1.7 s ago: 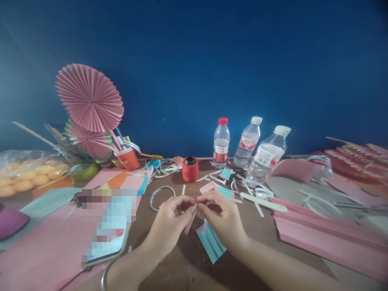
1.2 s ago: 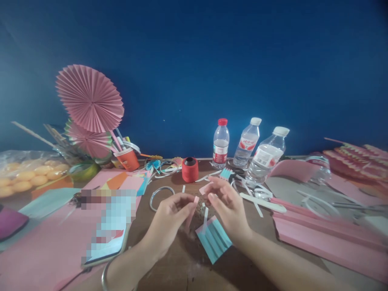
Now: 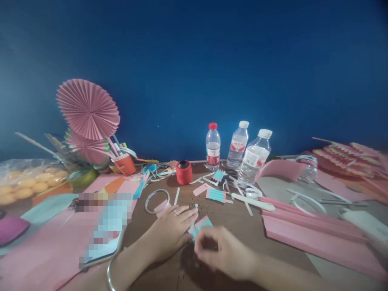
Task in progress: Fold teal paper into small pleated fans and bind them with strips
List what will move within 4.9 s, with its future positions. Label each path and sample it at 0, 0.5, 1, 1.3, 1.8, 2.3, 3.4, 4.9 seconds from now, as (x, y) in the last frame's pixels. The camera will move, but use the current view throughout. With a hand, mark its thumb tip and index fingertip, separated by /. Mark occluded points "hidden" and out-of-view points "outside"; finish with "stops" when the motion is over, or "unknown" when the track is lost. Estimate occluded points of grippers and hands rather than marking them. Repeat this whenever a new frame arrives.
teal paper with pink edging: (201, 229) (202, 242) (195, 236) (190, 230) (188, 226) (195, 229) (197, 232) (200, 234)
narrow pink paper strip: hidden hidden hidden hidden (191, 223) (195, 215) stops
left hand: (191, 233)/(202, 215) (204, 236)/(210, 226) (197, 218)/(199, 222) (191, 211)/(194, 210) (189, 209)/(188, 207) (193, 219)/(196, 214) (195, 220)/(197, 213) (195, 221)/(199, 216)
right hand: (202, 248)/(199, 250) (208, 286)/outside (209, 223)/(204, 215) (195, 216)/(195, 219) (193, 220)/(195, 226) (196, 214)/(197, 218) (197, 214)/(198, 219) (199, 216)/(199, 220)

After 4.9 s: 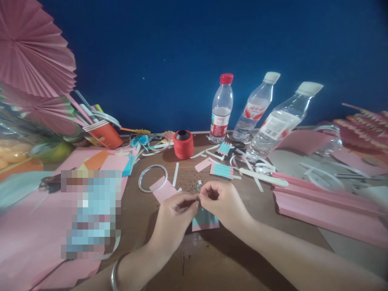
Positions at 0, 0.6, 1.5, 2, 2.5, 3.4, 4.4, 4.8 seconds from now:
teal paper with pink edging: (204, 217) (190, 204) (194, 206) (196, 203) (194, 203) (194, 203) (196, 205) (197, 205)
narrow pink paper strip: (199, 197) (196, 190) (190, 189) stops
left hand: (199, 203)/(202, 197) (183, 189)/(186, 193) (182, 190)/(186, 189) (186, 189)/(187, 192) (185, 189)/(184, 199) stops
right hand: (203, 197)/(203, 201) (200, 195)/(202, 191) (201, 188)/(201, 193) (204, 186)/(204, 192) (203, 187)/(204, 192) (203, 189)/(203, 192) (201, 189)/(205, 191) (200, 189)/(204, 190)

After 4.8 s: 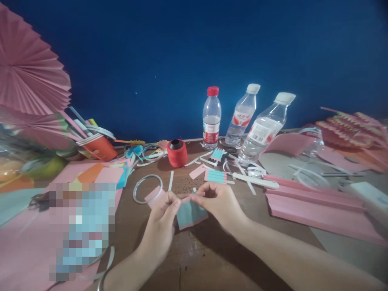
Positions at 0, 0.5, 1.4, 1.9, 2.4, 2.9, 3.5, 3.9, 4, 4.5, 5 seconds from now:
teal paper with pink edging: (191, 213) (190, 211) (191, 212) (188, 210) (193, 204) (190, 218) (191, 218) (190, 221) stops
narrow pink paper strip: (186, 200) (185, 196) (186, 195) (185, 193) (191, 187) hidden hidden hidden hidden hidden hidden
left hand: (181, 200)/(179, 210) (178, 197)/(176, 207) (178, 198)/(178, 207) (174, 195)/(172, 206) (176, 195)/(174, 197) (184, 206)/(188, 201) (179, 209)/(183, 210) (178, 210)/(183, 214) (180, 209)/(184, 213) (181, 209)/(184, 213) (185, 208)/(188, 210)
right hand: (193, 197)/(198, 198) (195, 193)/(197, 194) (197, 192)/(203, 182) (208, 179)/(205, 174) (197, 188)/(201, 194) (199, 204)/(193, 203) (199, 202)/(195, 208) (198, 205)/(194, 209) (194, 208)/(189, 210) (200, 209)/(196, 210) (195, 206)/(193, 208)

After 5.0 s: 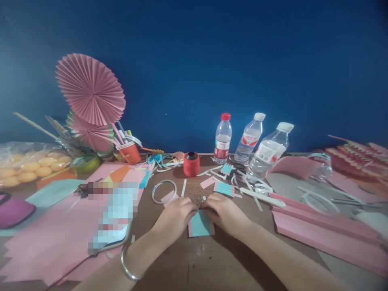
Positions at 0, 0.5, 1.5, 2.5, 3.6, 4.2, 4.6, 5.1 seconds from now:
teal paper with pink edging: (201, 224) (201, 223) (201, 222) (201, 220) (199, 218) (199, 212) (199, 208) (206, 212)
left hand: (196, 210)/(199, 213) (192, 211)/(196, 215) (192, 218)/(189, 223) (192, 212)/(191, 219) (192, 217)/(189, 224) (193, 212)/(193, 217) (194, 207)/(194, 210) (194, 208)/(197, 212)
right hand: (205, 211)/(203, 212) (206, 211)/(206, 215) (214, 215)/(213, 221) (210, 212)/(209, 218) (208, 218)/(211, 221) (202, 215)/(204, 215) (205, 206)/(205, 208) (224, 192)/(223, 187)

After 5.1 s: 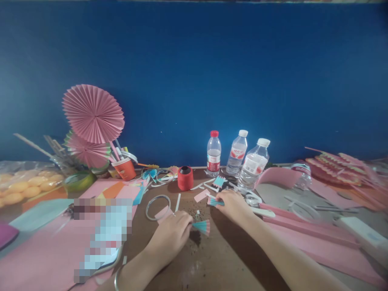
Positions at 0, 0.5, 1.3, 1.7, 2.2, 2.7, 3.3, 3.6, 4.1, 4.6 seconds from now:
teal paper with pink edging: (200, 226) (202, 226) (196, 228) (196, 230) (195, 231) (195, 230) (191, 219) (191, 218) (191, 220) (183, 214)
pleated teal paper with pink edging: (215, 201) (212, 199) (194, 216) (194, 217) (193, 218) (193, 218) (193, 219) (193, 219) (197, 209) (199, 206)
left hand: (188, 223)/(191, 227) (193, 226)/(195, 228) (191, 216)/(188, 215) (191, 215)/(188, 216) (193, 218)/(188, 213) (192, 219)/(187, 212) (193, 220)/(188, 208) (194, 225)/(190, 208) (191, 219)/(186, 207) (185, 216)/(182, 212)
right hand: (218, 205)/(217, 201) (215, 201)/(213, 202) (196, 218)/(201, 220) (195, 220)/(201, 221) (194, 224)/(200, 221) (195, 223)/(200, 222) (196, 228)/(196, 223) (198, 227)/(197, 224) (200, 216)/(202, 216) (201, 213)/(205, 212)

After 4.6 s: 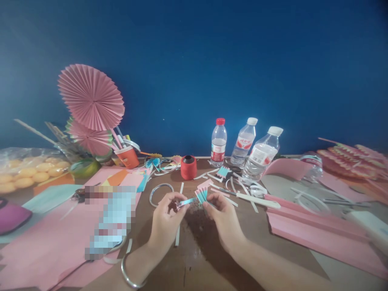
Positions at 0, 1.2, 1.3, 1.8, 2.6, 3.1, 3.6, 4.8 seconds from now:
teal paper with pink edging: (186, 203) (191, 212) (191, 211) (185, 193) (192, 203) (193, 204) (194, 205) (197, 208)
pleated teal paper with pink edging: (202, 196) (202, 203) (203, 202) (209, 195) (206, 202) (203, 202) (203, 202) (200, 206)
left hand: (187, 205)/(185, 201) (192, 206)/(188, 197) (191, 205)/(187, 196) (184, 198)/(182, 191) (198, 212)/(197, 202) (197, 212)/(199, 204) (199, 215)/(201, 208) (191, 223)/(202, 222)
right hand: (204, 202)/(208, 201) (200, 209)/(200, 201) (202, 208)/(202, 201) (206, 201)/(207, 195) (201, 208)/(202, 200) (200, 209)/(199, 205) (200, 210)/(197, 204) (196, 216)/(197, 217)

